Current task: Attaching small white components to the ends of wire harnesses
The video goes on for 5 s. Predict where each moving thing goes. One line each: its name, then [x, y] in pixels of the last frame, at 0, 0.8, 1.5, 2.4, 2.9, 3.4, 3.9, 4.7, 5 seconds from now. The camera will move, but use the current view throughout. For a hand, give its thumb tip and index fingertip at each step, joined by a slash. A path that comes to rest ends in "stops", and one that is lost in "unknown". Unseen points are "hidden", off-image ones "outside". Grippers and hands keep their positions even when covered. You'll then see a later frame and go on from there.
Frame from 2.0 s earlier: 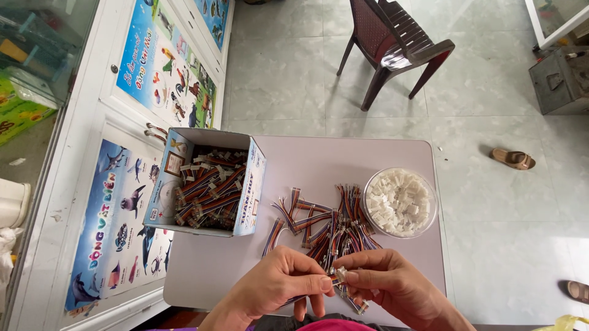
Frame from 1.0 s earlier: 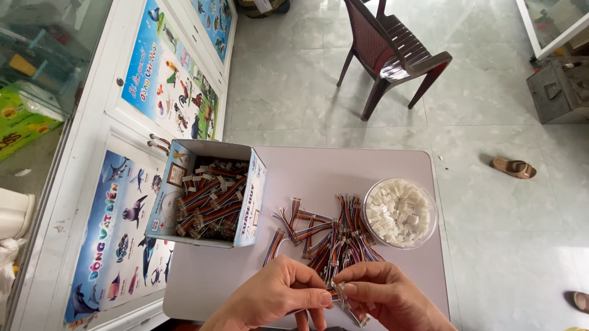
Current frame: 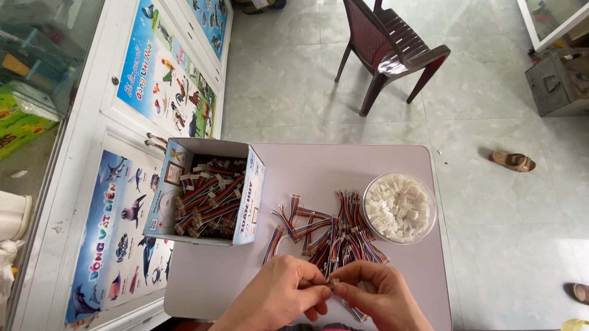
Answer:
multicolored wire harness: hidden hidden hidden [320, 246] [321, 256] [337, 308] [326, 302] [321, 289] [317, 297]
left hand: [331, 291]/[327, 306] [318, 288]/[316, 311] [293, 232]/[298, 225] [316, 254]/[318, 248] [318, 243]/[331, 239] [357, 295]/[361, 306] [348, 274]/[354, 288] [333, 290]/[335, 305] [334, 299]/[338, 312]
right hand: [335, 286]/[331, 282] [324, 289]/[323, 287] [383, 236]/[376, 231] [329, 263]/[327, 274] [329, 279]/[334, 295] [347, 266]/[333, 282] [343, 259]/[331, 274] [349, 276]/[339, 254] [345, 282]/[340, 268]

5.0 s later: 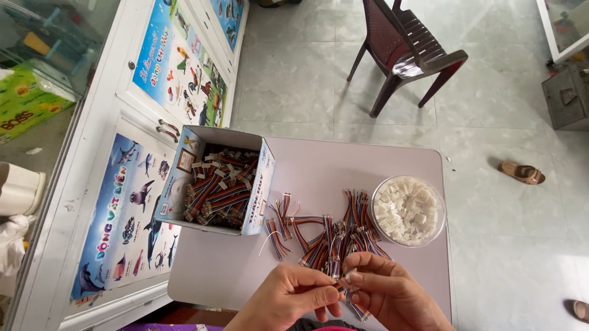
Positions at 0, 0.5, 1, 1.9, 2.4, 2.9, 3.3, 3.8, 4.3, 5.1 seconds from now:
multicolored wire harness: [324, 291] [327, 303] [320, 302] [320, 303] [318, 302] [319, 298] [322, 298] [324, 294] [321, 286] [320, 285]
small white connector: [349, 277] [346, 285] [350, 287] [349, 292] [349, 291] [347, 286] [347, 292] [344, 291] [335, 285] [333, 284]
left hand: [341, 293]/[344, 306] [351, 308]/[351, 321] [336, 306]/[335, 315] [340, 304]/[333, 313] [341, 302]/[336, 310] [340, 297]/[334, 307] [339, 301]/[333, 312] [335, 300]/[328, 313] [327, 290]/[321, 307] [326, 286]/[310, 302]
right hand: [350, 279]/[346, 265] [353, 295]/[336, 289] [352, 291]/[341, 284] [353, 296]/[342, 289] [354, 295]/[343, 286] [351, 291]/[343, 282] [351, 295]/[341, 287] [345, 293]/[341, 296] [329, 291]/[329, 289] [335, 289]/[332, 283]

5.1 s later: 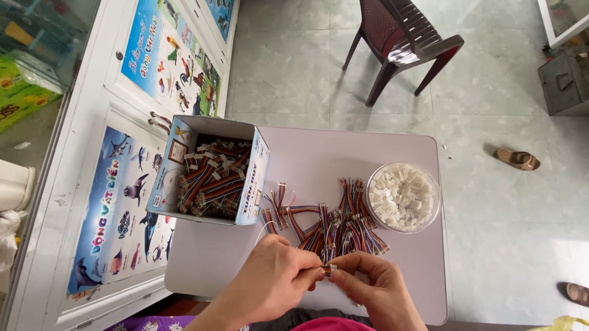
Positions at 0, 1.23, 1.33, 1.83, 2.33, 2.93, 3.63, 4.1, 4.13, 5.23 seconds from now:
multicolored wire harness: hidden [308, 233] [307, 243] [327, 232] [323, 228] [327, 254] [334, 260] [327, 260] [327, 260] [330, 276]
small white connector: hidden hidden hidden hidden hidden hidden hidden [343, 248] [343, 247] [342, 264]
left hand: [324, 270]/[308, 285] [305, 239]/[300, 239] [309, 244]/[304, 248] [323, 242]/[329, 241] [340, 249]/[347, 242] [329, 233]/[341, 229] [351, 250]/[354, 265] [341, 255]/[350, 264] [341, 256]/[351, 265] [342, 274]/[340, 293]
right hand: [333, 273]/[330, 268] [335, 249]/[322, 251] [322, 246]/[311, 259] [344, 253]/[325, 258] [336, 257]/[345, 278] [330, 277]/[323, 294] [344, 237]/[342, 252] [352, 251]/[340, 237] [350, 252]/[338, 239] [346, 264]/[334, 247]

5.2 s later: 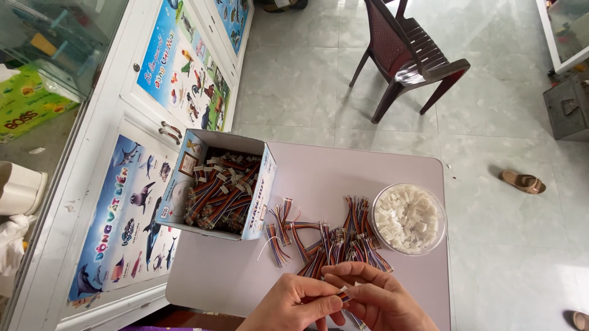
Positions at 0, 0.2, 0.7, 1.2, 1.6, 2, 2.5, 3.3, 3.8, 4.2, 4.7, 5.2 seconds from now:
multicolored wire harness: [331, 302] [333, 304] [334, 308] [330, 307] [330, 308] [330, 310] [320, 308] [324, 295] [322, 297] [324, 292] [323, 287] [228, 201]
small white connector: [343, 289] [348, 288] [345, 292] [341, 290] [340, 292] [344, 296] [346, 295] [338, 292] [342, 288] [336, 292] [334, 287] [240, 191]
left hand: [343, 301]/[341, 321] [345, 306]/[344, 322] [344, 307]/[346, 322] [342, 309]/[344, 319] [343, 312]/[335, 328] [344, 316]/[343, 328] [339, 305]/[336, 318] [336, 299]/[329, 313] [335, 281]/[327, 306] [334, 297]/[325, 316] [329, 292]/[314, 311] [239, 211]/[244, 203]
right hand: [348, 289]/[335, 271] [350, 293]/[333, 274] [347, 297]/[335, 273] [349, 297]/[338, 278] [346, 296]/[328, 282] [349, 305]/[335, 293] [350, 300]/[339, 287] [339, 296]/[333, 294] [343, 291]/[334, 286] [339, 293]/[335, 287] [335, 290]/[330, 285] [377, 249]/[366, 251]

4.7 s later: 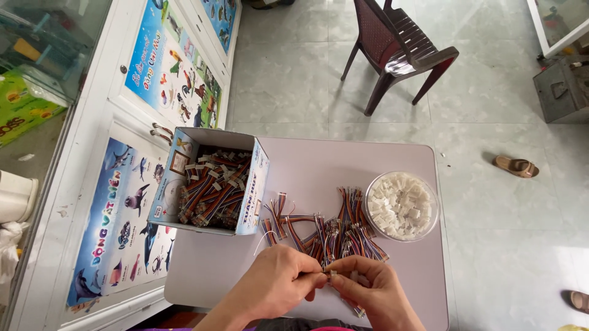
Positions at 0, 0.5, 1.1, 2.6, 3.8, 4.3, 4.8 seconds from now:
multicolored wire harness: [320, 275] [223, 195] hidden hidden hidden hidden hidden
multicolored wire harness: hidden hidden [360, 282] [336, 287] [338, 291] [333, 293] [328, 292]
small white connector: [331, 274] [234, 185] hidden hidden hidden hidden hidden
left hand: [326, 278]/[312, 297] [234, 204]/[239, 196] [340, 277]/[338, 283] [359, 264]/[362, 274] [354, 296]/[354, 310] [352, 291]/[353, 302] [350, 288]/[347, 300]
right hand: [332, 277]/[328, 273] [373, 235]/[362, 238] [359, 295]/[367, 305] [354, 250]/[354, 264] [357, 282]/[346, 270] stops

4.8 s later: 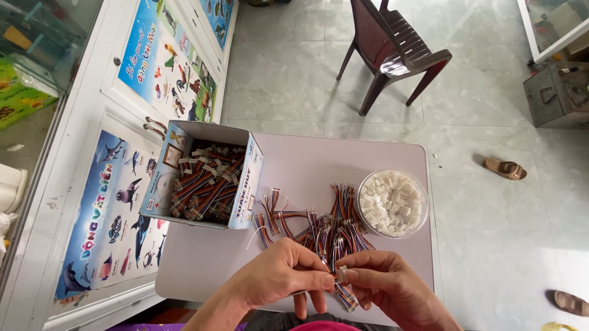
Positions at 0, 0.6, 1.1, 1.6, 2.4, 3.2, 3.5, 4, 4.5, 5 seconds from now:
multicolored wire harness: [315, 287] [310, 289] [317, 282] [318, 282] [315, 282] [211, 188] hidden hidden hidden hidden
multicolored wire harness: hidden hidden hidden hidden hidden [336, 279] [336, 278] [326, 253] [329, 261] [337, 292]
small white connector: [341, 273] [336, 279] [335, 277] [331, 282] [326, 281] [221, 171] hidden hidden hidden hidden
left hand: [336, 283]/[333, 295] [329, 285]/[326, 295] [328, 285]/[326, 294] [327, 285]/[322, 298] [319, 285]/[302, 302] [221, 188]/[215, 173] [287, 231]/[286, 230] [338, 260]/[339, 265] [331, 248]/[344, 245] [361, 279]/[364, 295]
right hand: [346, 275]/[337, 267] [339, 283]/[334, 273] [339, 279]/[333, 272] [327, 286]/[330, 289] [326, 285]/[324, 283] [358, 290]/[362, 294] [346, 289]/[350, 300] [344, 275]/[334, 287] [335, 289]/[330, 306] [348, 252]/[349, 275]

